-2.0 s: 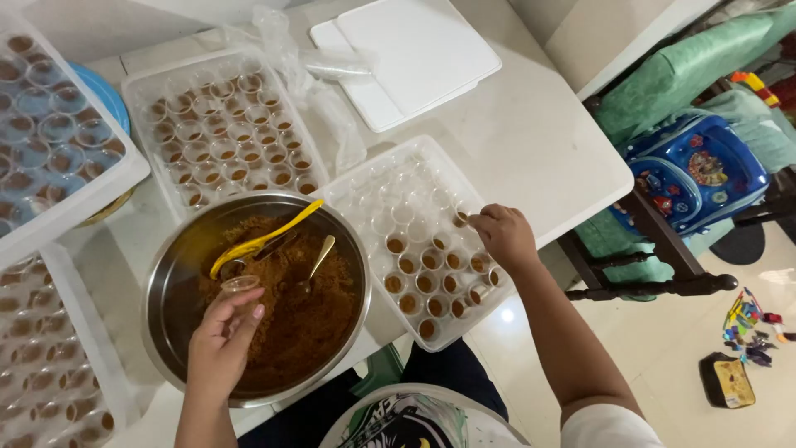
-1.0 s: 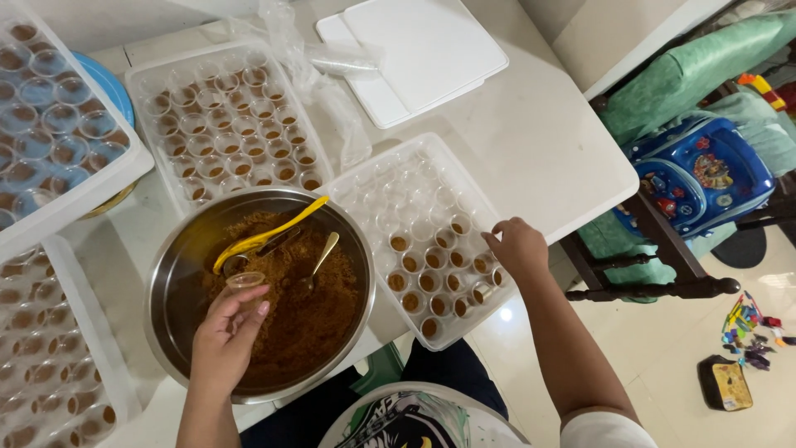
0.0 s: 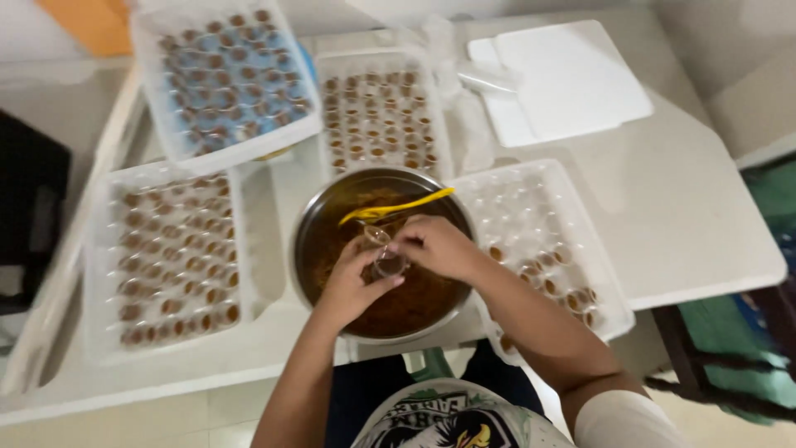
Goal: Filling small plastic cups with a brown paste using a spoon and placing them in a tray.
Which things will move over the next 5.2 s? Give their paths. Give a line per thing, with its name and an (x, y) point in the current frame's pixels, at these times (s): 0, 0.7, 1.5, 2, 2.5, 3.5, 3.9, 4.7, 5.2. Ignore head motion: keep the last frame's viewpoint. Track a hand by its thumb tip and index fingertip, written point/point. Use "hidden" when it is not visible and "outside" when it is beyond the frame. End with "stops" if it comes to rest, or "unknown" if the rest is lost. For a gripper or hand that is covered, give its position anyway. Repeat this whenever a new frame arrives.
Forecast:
small metal spoon: (419, 248) (408, 253) (385, 218) (417, 269) (399, 231) (433, 236) stops
paste-smeared small plastic cup: (376, 236) (346, 226) (351, 223) (348, 222) (355, 226) (392, 255) (389, 252) (392, 253) (385, 251)
small clear plastic cup: (389, 263) (366, 243) (369, 246) (366, 245) (374, 243) (391, 267) (390, 265) (392, 265) (382, 262)
left hand: (400, 281)/(394, 249) (381, 259)/(369, 236) (383, 262)/(373, 235) (382, 258)/(371, 237) (387, 261)/(375, 231) (397, 275)/(403, 261) (397, 277)/(386, 238) (397, 275)/(387, 237) (394, 275)/(395, 250)
right hand: (397, 254)/(400, 247) (418, 252)/(423, 251) (416, 231)/(404, 222) (429, 260)/(435, 262) (420, 237)/(420, 232) (395, 288)/(385, 253) (394, 284)/(397, 247) (394, 282)/(400, 244) (402, 268)/(390, 262)

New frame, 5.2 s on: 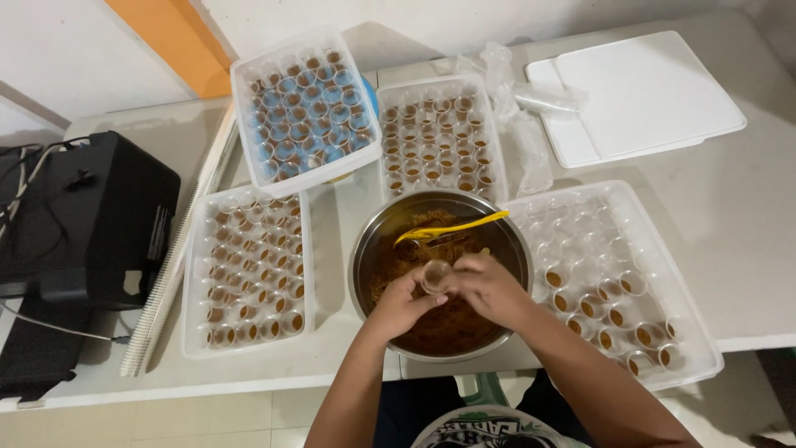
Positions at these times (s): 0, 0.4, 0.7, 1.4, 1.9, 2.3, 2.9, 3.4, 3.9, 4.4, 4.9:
small metal spoon: (484, 253) (484, 253) (484, 253) (484, 253) (484, 253) (484, 253) (484, 253) (471, 267) (463, 277) (466, 280) (467, 266)
paste-smeared small plastic cup: (437, 274) (433, 268) (424, 264) (419, 265) (418, 266) (419, 267) (418, 264) (421, 253) (394, 246) stops
small clear plastic cup: (434, 284) (441, 290) (439, 276) (661, 305) (651, 307) (651, 307) (651, 307) hidden hidden hidden hidden
small clear plastic cup: hidden hidden hidden hidden hidden hidden (689, 295) (430, 275) (408, 257) stops
left hand: (445, 298)/(447, 273) (449, 313)/(452, 283) (440, 297)/(441, 270) (430, 288)/(434, 274) (429, 288)/(435, 275) (428, 289)/(434, 276) (428, 287)/(434, 275) (449, 293)/(442, 271) (428, 268)/(416, 250) stops
right hand: (453, 291)/(441, 284) (464, 272)/(450, 265) (469, 288)/(460, 281) (662, 319)/(665, 313) (674, 305)/(672, 298) (677, 307)/(669, 302) (681, 297)/(679, 293) (453, 282)/(443, 274) (486, 266)/(488, 261) (489, 270)/(494, 271) (455, 289)/(462, 286)

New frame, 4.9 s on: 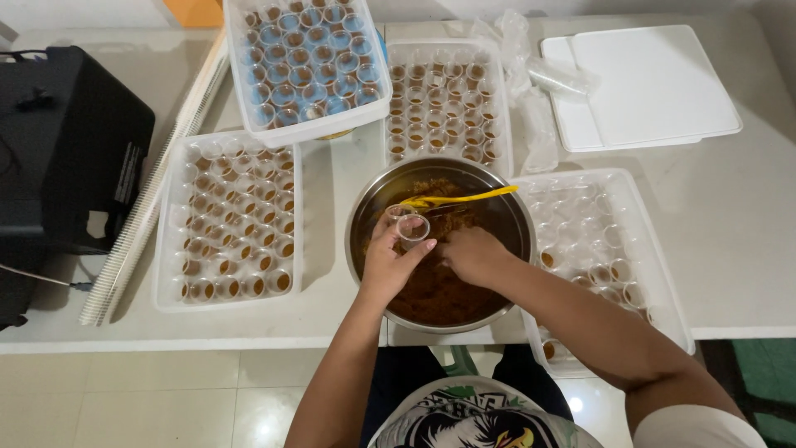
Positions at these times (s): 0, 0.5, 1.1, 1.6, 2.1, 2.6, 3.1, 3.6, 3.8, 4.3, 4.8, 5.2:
small metal spoon: (465, 244) (475, 226) (462, 213) (480, 239) (472, 254) (482, 241) (495, 226) stops
paste-smeared small plastic cup: (399, 215) (396, 214) (409, 213) (418, 219) (417, 217) (463, 227) (445, 259) (448, 251) (449, 249) (449, 251) (438, 246) (456, 250)
small clear plastic cup: (413, 229) (416, 234) (423, 239) (431, 258) (431, 249) (439, 260) (444, 271) (449, 265) (449, 263) (448, 263) (437, 256) (439, 256)
left hand: (432, 243)/(420, 225) (428, 245)/(417, 220) (438, 254)/(429, 221) (446, 266)/(441, 231) (443, 261)/(437, 228) (453, 283)/(454, 252) (460, 288)/(461, 271) (456, 281)/(447, 231) (453, 275)/(446, 235) (451, 276)/(447, 234) (447, 266)/(438, 225) (450, 275)/(447, 241)
right hand: (447, 265)/(453, 262) (502, 225)/(499, 224) (490, 223)/(488, 215) (492, 243)/(493, 241) (490, 250)/(487, 247) (477, 248)/(469, 237) (446, 296)/(451, 258) (454, 279)/(458, 235) (455, 280)/(460, 237) (454, 281)/(459, 241) (453, 274)/(447, 248) (477, 254)/(469, 248)

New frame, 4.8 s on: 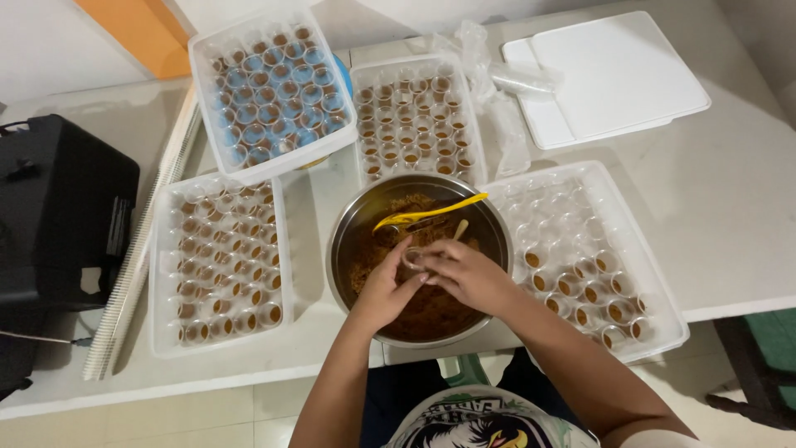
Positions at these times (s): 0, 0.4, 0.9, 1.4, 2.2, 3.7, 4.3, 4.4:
paste-smeared small plastic cup: (414, 258) (431, 259) (418, 264) (415, 266) (411, 269) (396, 262) (390, 265) (388, 267)
small clear plastic cup: (414, 268) (416, 268) (430, 278) (428, 275) (439, 274) (618, 279) (612, 285) (612, 285)
left hand: (425, 276)/(412, 237) (429, 285)/(422, 252) (432, 296)/(429, 266) (429, 293)/(425, 270) (430, 290)/(426, 264) (399, 270)/(403, 257) (399, 268)/(399, 255) (395, 266)/(393, 254)
right hand: (432, 284)/(421, 259) (453, 261)/(443, 256) (442, 266)/(431, 255) (447, 285)/(427, 277) (445, 263)/(435, 259) (642, 280)/(626, 267) (629, 255)/(624, 245) (614, 248)/(614, 240)

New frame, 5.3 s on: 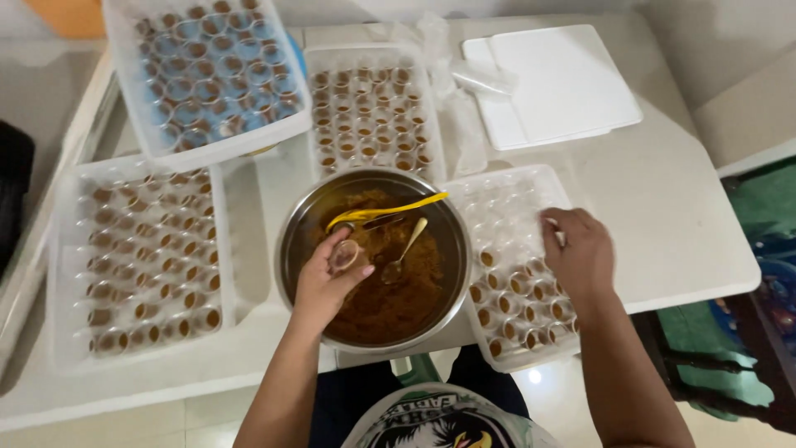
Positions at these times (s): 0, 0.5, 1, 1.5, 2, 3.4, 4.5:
small metal spoon: (405, 250) hidden hidden hidden (405, 254) (400, 219) (442, 221)
paste-smeared small plastic cup: (346, 256) (384, 278) (361, 256) (362, 256) (362, 256) (383, 273) (397, 282)
small clear plastic cup: (551, 228) (375, 247) (341, 228) (344, 228) (340, 228) (374, 239) (392, 247)
left hand: (368, 269)/(349, 232) (401, 302)/(399, 273) (383, 267)/(371, 239) (385, 270)/(373, 241) (383, 265)/(371, 239) (402, 293)/(396, 256) (411, 297)/(407, 260)
right hand: (548, 223)/(545, 221) (406, 251)/(391, 242) (426, 247)/(424, 240) (403, 269)/(407, 269) (424, 245)/(426, 244) (437, 233)/(421, 221) (465, 224)/(471, 219)

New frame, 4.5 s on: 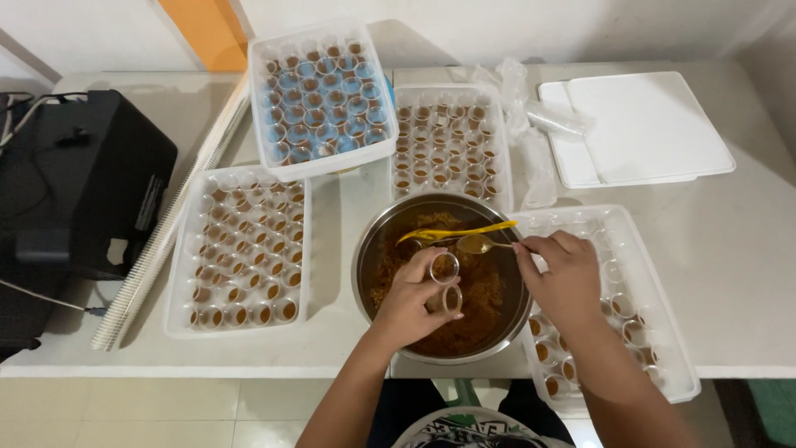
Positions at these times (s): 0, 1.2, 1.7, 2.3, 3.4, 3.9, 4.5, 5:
paste-smeared small plastic cup: (446, 300) (444, 296) (439, 291) (451, 259) (444, 272) stops
small clear plastic cup: (444, 266) (438, 263) (434, 260) (446, 272) (444, 286) (444, 287) (441, 282) (437, 285)
left hand: (460, 317)/(457, 280) (458, 314)/(454, 274) (454, 311)/(455, 275) (457, 323)/(464, 288) (450, 296)/(441, 253) (447, 295)/(441, 264) (447, 296)/(437, 254) (449, 299)/(447, 267)
right hand: (518, 249)/(524, 245) (510, 249)/(513, 246) (489, 274)/(477, 250) (478, 267)/(462, 257) (447, 301)/(452, 261) (450, 296)/(450, 262) (449, 294)/(448, 259) (464, 287)/(445, 277)

